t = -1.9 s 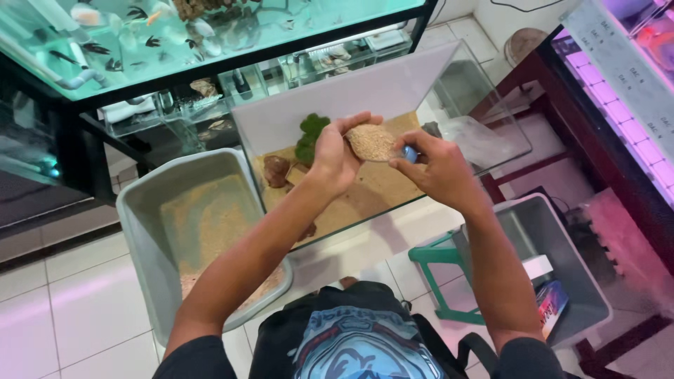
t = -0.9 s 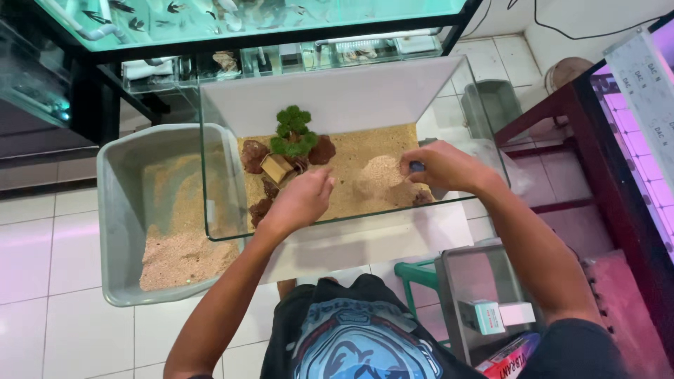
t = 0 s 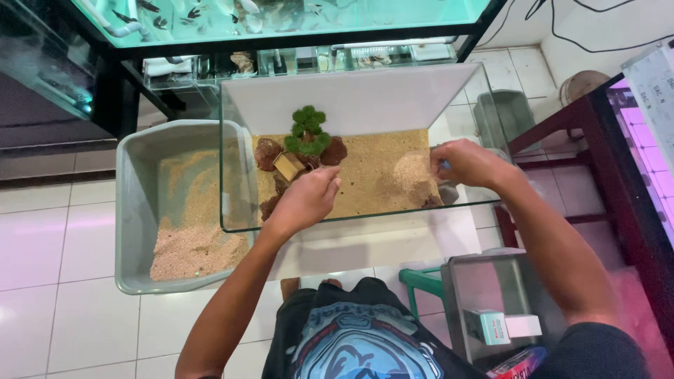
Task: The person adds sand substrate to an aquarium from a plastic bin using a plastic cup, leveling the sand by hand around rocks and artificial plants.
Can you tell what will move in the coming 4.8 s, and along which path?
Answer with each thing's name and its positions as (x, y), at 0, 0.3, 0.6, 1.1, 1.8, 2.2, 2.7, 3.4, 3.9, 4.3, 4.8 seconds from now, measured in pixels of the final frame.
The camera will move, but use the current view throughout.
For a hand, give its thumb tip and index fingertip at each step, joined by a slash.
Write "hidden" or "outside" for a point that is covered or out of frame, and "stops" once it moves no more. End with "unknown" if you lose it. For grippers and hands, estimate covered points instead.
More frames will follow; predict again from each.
clear plastic bottle-top scoop with blue cap: (416, 169) (429, 152) (425, 146) (390, 155) (368, 167) (408, 153) (433, 140) (424, 133) (338, 139) (149, 189) (161, 230)
left hand: (337, 180)/(342, 169) (348, 181)/(349, 169) (354, 180)/(354, 169) (342, 174)/(341, 157) (335, 170)/(333, 155) (367, 169)/(364, 155) (392, 160)/(391, 149) (359, 164)/(356, 149) (309, 148)/(307, 121) (111, 203)/(107, 173) (107, 270)/(102, 253)
right hand: (441, 178)/(439, 172) (448, 165)/(448, 160) (445, 162)/(446, 156) (411, 169)/(411, 162) (391, 179)/(389, 174) (427, 165)/(428, 159) (444, 158)/(442, 152) (436, 145)/(421, 124) (347, 167)/(354, 124) (178, 211)/(167, 169) (180, 241)/(172, 221)

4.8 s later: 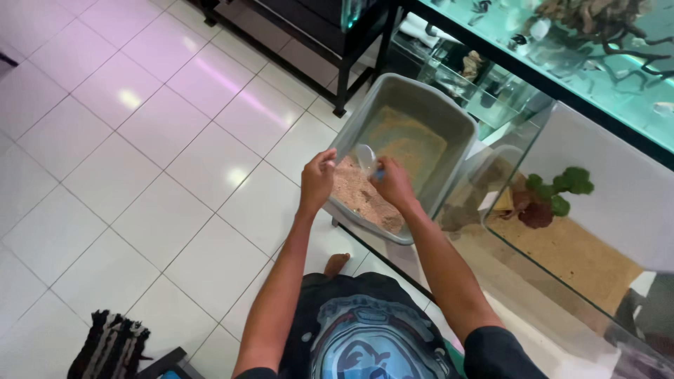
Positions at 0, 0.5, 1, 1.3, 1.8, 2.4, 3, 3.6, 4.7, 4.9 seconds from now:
clear plastic bottle-top scoop with blue cap: (364, 161) (353, 185) (356, 189) (365, 183) (390, 152) (552, 172) (666, 287) (577, 273) (606, 315) (606, 314)
left hand: (332, 164)/(336, 149) (332, 178)/(336, 166) (332, 165)/(336, 159) (331, 148)/(344, 146) (364, 122)/(390, 120) (529, 122)/(561, 136) (623, 258)/(633, 248) (612, 232)/(589, 243) (670, 289)/(635, 296) (669, 291)/(627, 298)
right hand: (369, 180)/(376, 161) (363, 204)/(360, 186) (366, 196)/(363, 190) (381, 194)/(378, 184) (410, 165)/(408, 148) (566, 207)/(583, 189) (668, 319)/(673, 308) (600, 292)/(591, 287) (633, 337)/(622, 336) (638, 333)/(629, 331)

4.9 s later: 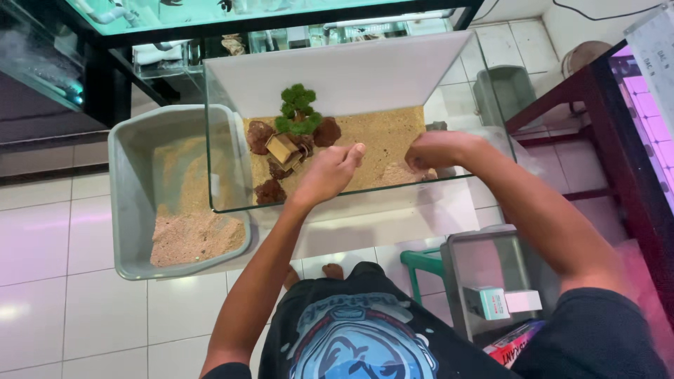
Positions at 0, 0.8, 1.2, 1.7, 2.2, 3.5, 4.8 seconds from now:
clear plastic bottle-top scoop with blue cap: (400, 173) (427, 138) (428, 125) (409, 121) (375, 135) (240, 158) (192, 233)
left hand: (364, 146)/(363, 167) (358, 149)/(364, 164) (357, 150)/(362, 168) (350, 144)/(357, 141) (326, 128)/(329, 115) (193, 130)/(226, 115) (116, 248)/(120, 230)
right hand: (423, 168)/(420, 171) (455, 133)/(453, 134) (447, 129)/(446, 125) (414, 124)/(413, 122) (385, 136)/(381, 137) (259, 183)/(256, 134) (217, 244)/(200, 234)

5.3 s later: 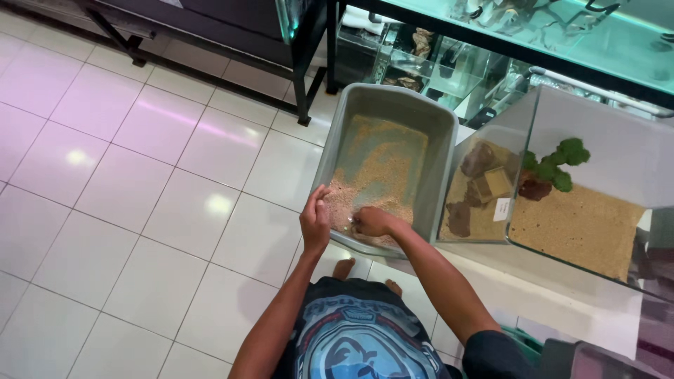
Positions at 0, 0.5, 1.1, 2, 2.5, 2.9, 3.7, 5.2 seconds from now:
clear plastic bottle-top scoop with blue cap: (344, 218) (344, 215) (374, 198) (513, 186) outside outside (603, 242) (622, 238)
left hand: (319, 204)/(324, 185) (319, 202)/(324, 185) (345, 170)/(368, 166) (503, 135)/(526, 150) (664, 194)/outside outside (631, 223)/(610, 230) (647, 236)/(632, 229)
right hand: (357, 231)/(358, 228) (362, 218)/(351, 215) (392, 208)/(384, 195) (517, 231)/(545, 201) outside outside outside outside

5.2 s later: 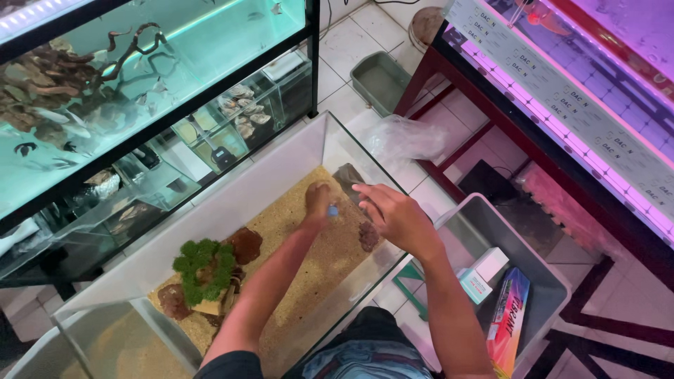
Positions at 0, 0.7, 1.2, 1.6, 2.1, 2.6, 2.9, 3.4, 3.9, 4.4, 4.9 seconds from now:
clear plastic bottle-top scoop with blue cap: (330, 201) (337, 213) (344, 218) (347, 220) (327, 210) (318, 206) (323, 203) (319, 191) (317, 198) (324, 187) (342, 180)
left hand: (334, 189)/(329, 185) (338, 201)/(340, 203) (343, 205)/(344, 208) (348, 209)/(348, 212) (331, 198)/(332, 191) (325, 193)/(324, 193) (333, 192)/(333, 191) (328, 180)/(328, 179) (322, 183)/(323, 182) (311, 180)/(314, 171) (320, 165)/(324, 162)

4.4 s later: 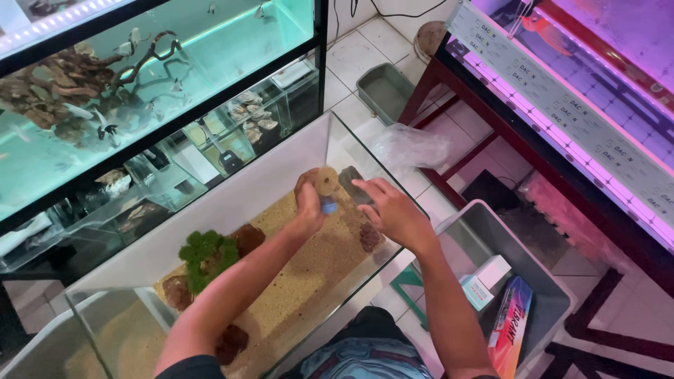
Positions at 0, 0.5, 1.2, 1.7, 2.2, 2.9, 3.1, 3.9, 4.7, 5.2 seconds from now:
clear plastic bottle-top scoop with blue cap: (326, 187) (343, 179) (339, 189) (325, 185) (311, 194) (343, 192) (348, 190) (382, 183) stops
left hand: (313, 180)/(317, 172) (322, 165)/(327, 163) (300, 209)/(306, 211) (291, 232)/(291, 236) (287, 238)/(281, 243) (297, 241)/(287, 228) (301, 241)/(293, 220) (325, 191)/(326, 180) (340, 198)/(338, 186) (351, 212)/(349, 205)
right hand: (358, 207)/(354, 184) (350, 208)/(352, 189) (355, 204)/(357, 189) (339, 197)/(341, 182) (328, 203)/(325, 189) (354, 196)/(346, 189) (366, 200)/(354, 197) (379, 206)/(369, 196) stops

